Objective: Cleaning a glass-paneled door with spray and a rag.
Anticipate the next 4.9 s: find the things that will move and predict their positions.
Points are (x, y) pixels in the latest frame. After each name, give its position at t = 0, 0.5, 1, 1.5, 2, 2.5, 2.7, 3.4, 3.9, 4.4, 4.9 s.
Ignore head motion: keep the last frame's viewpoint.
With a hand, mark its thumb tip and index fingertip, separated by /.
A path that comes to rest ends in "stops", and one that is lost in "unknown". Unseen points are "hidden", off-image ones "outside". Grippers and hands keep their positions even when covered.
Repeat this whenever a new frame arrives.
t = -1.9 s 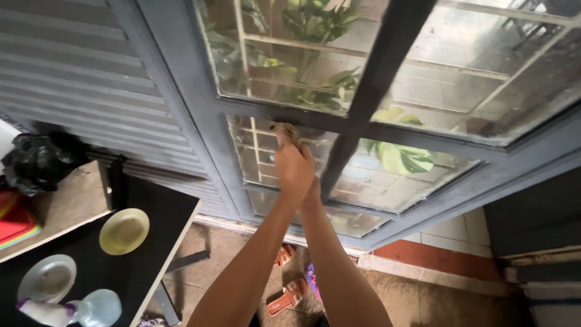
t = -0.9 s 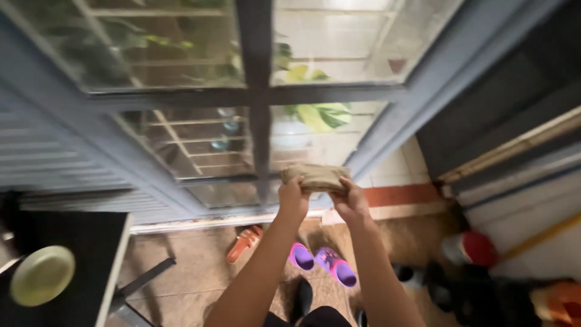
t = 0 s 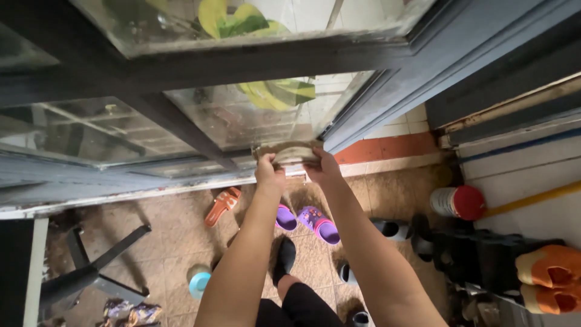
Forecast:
beige folded cleaning rag: (289, 153) (292, 151) (307, 137) (328, 125) (329, 121) (373, 110) (381, 112) (393, 117) (379, 139) (368, 153) (339, 169)
left hand: (272, 154)/(270, 151) (273, 153)/(272, 151) (281, 140)/(278, 133) (296, 124)/(292, 116) (303, 132)/(303, 116) (406, 165)/(433, 141) (368, 155)/(378, 140) (365, 146)/(376, 132) (365, 145)/(392, 128) (341, 165)/(372, 144) (312, 178)/(342, 155)
right hand: (315, 150)/(313, 148) (319, 146)/(316, 144) (337, 134)/(334, 130) (372, 121)/(370, 110) (351, 122)/(364, 109) (359, 134)/(362, 125) (359, 130)/(369, 119) (350, 151)/(368, 141) (351, 163)/(388, 147) (353, 179)/(376, 155) (327, 190)/(349, 164)

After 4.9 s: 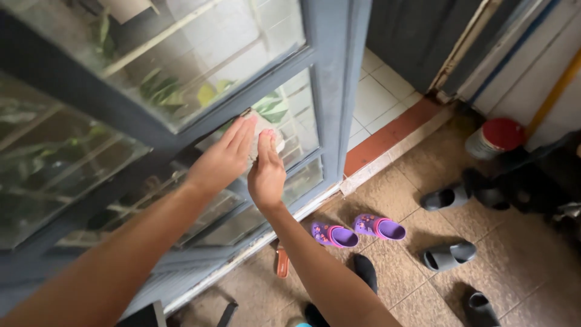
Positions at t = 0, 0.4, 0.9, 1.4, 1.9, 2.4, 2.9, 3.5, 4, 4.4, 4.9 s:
beige folded cleaning rag: (258, 136) (236, 142) (227, 157) (226, 158) (202, 134) (216, 144) (216, 142) (230, 163) (272, 130) (298, 123) (297, 132)
left hand: (237, 151)/(250, 123) (219, 164)/(223, 134) (215, 168)/(213, 158) (203, 175)/(200, 153) (185, 153)/(178, 130) (204, 162)/(195, 143) (203, 165)/(194, 148) (218, 183)/(218, 167) (278, 152)/(279, 140) (294, 144)/(300, 130) (287, 146)/(295, 127)
right hand: (261, 159)/(265, 130) (245, 161)/(242, 136) (249, 163)/(238, 154) (247, 166)/(225, 153) (220, 132)/(199, 117) (238, 141)/(223, 137) (234, 150)/(212, 139) (245, 166)/(227, 156) (287, 161)/(288, 145) (286, 147)/(297, 132) (297, 150)/(300, 131)

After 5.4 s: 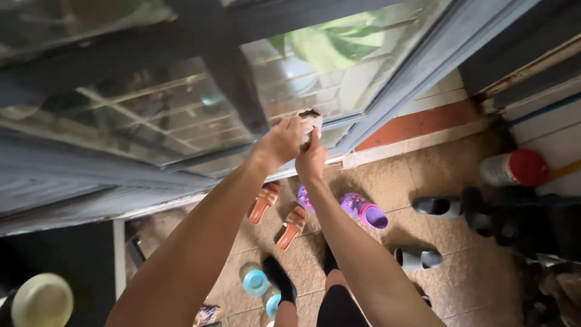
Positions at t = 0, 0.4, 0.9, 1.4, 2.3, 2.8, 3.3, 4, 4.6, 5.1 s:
beige folded cleaning rag: (310, 124) (274, 126) (273, 158) (262, 156) (246, 146) (239, 162) (248, 218) (260, 210) (243, 247) (244, 252)
left hand: (292, 139)/(295, 125) (262, 156)/(267, 140) (258, 163)/(250, 165) (245, 159)/(248, 155) (219, 154)/(212, 143) (193, 178)/(191, 150) (238, 265)/(212, 234) (252, 250)/(247, 218) (198, 224)/(202, 220) (200, 238)/(199, 217)
right hand: (306, 146)/(314, 127) (266, 148)/(267, 145) (276, 158)/(273, 154) (270, 145)/(265, 144) (257, 133)/(252, 128) (265, 170)/(245, 147) (260, 218)/(251, 196) (266, 222)/(259, 209) (274, 243)/(280, 198) (285, 232)/(277, 220)

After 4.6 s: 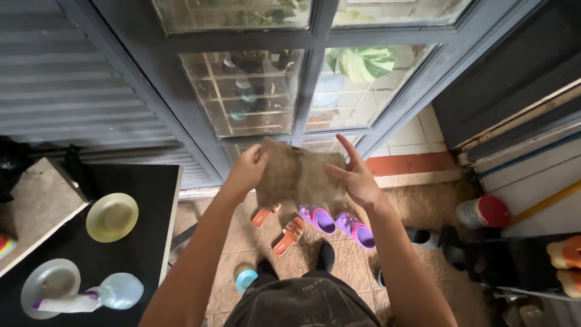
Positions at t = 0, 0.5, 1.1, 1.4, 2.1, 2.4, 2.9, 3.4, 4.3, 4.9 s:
beige folded cleaning rag: (300, 175) (302, 178) (330, 153) (347, 159) (354, 158) (356, 143) (358, 149) (328, 152) (319, 128) (319, 134)
left hand: (269, 154)/(268, 156) (274, 159)/(273, 147) (312, 161)/(306, 140) (336, 194)/(343, 158) (310, 148)/(329, 146) (327, 141)/(349, 134) (347, 150)/(349, 153) (320, 151)/(310, 152) (311, 126)/(308, 125) (311, 130)/(308, 129)
right hand: (329, 168)/(335, 140) (337, 163)/(327, 161) (337, 169)/(349, 146) (360, 169)/(362, 152) (390, 130)/(392, 125) (362, 159)/(359, 144) (372, 148)/(364, 147) (340, 150)/(337, 150) (332, 125)/(329, 124) (331, 131)/(329, 130)

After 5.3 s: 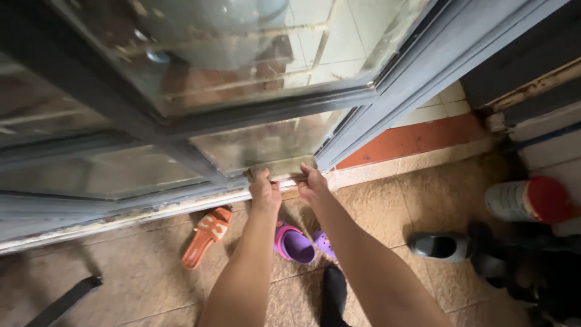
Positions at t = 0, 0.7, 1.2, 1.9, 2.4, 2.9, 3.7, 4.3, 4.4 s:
beige folded cleaning rag: (281, 171) (317, 187) (310, 197) (273, 180) (272, 178) (273, 174) (239, 218) (223, 190) (229, 188)
left hand: (267, 169)/(262, 164) (293, 189)/(286, 178) (292, 207)/(269, 193) (252, 181)/(242, 177) (251, 183)/(245, 177) (248, 180)/(245, 172) (216, 230)/(205, 221) (206, 200)/(205, 197) (208, 193)/(206, 191)
right hand: (303, 162)/(300, 161) (347, 173)/(345, 165) (338, 188)/(334, 187) (292, 173)/(286, 172) (291, 167)/(289, 164) (296, 162)/(293, 158) (265, 202)/(260, 198) (245, 181)/(243, 180) (251, 178)/(251, 177)

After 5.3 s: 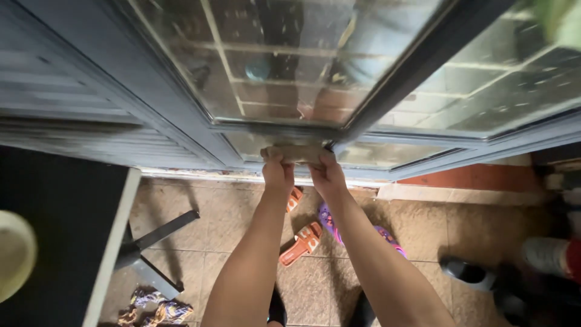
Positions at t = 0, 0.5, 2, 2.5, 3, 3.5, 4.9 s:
beige folded cleaning rag: (297, 154) (288, 157) (273, 155) (269, 149) (257, 140) (268, 160) (276, 147)
left hand: (278, 151)/(275, 145) (269, 156)/(268, 147) (258, 156)/(257, 156) (251, 148)/(250, 145) (239, 135)/(237, 130) (250, 165)/(254, 162) (262, 161)/(257, 159)
right hand: (321, 155)/(317, 149) (314, 156)/(312, 151) (293, 151)/(292, 149) (292, 148)/(290, 144) (281, 144)/(279, 143) (288, 159)/(285, 153) (276, 161)/(274, 154)

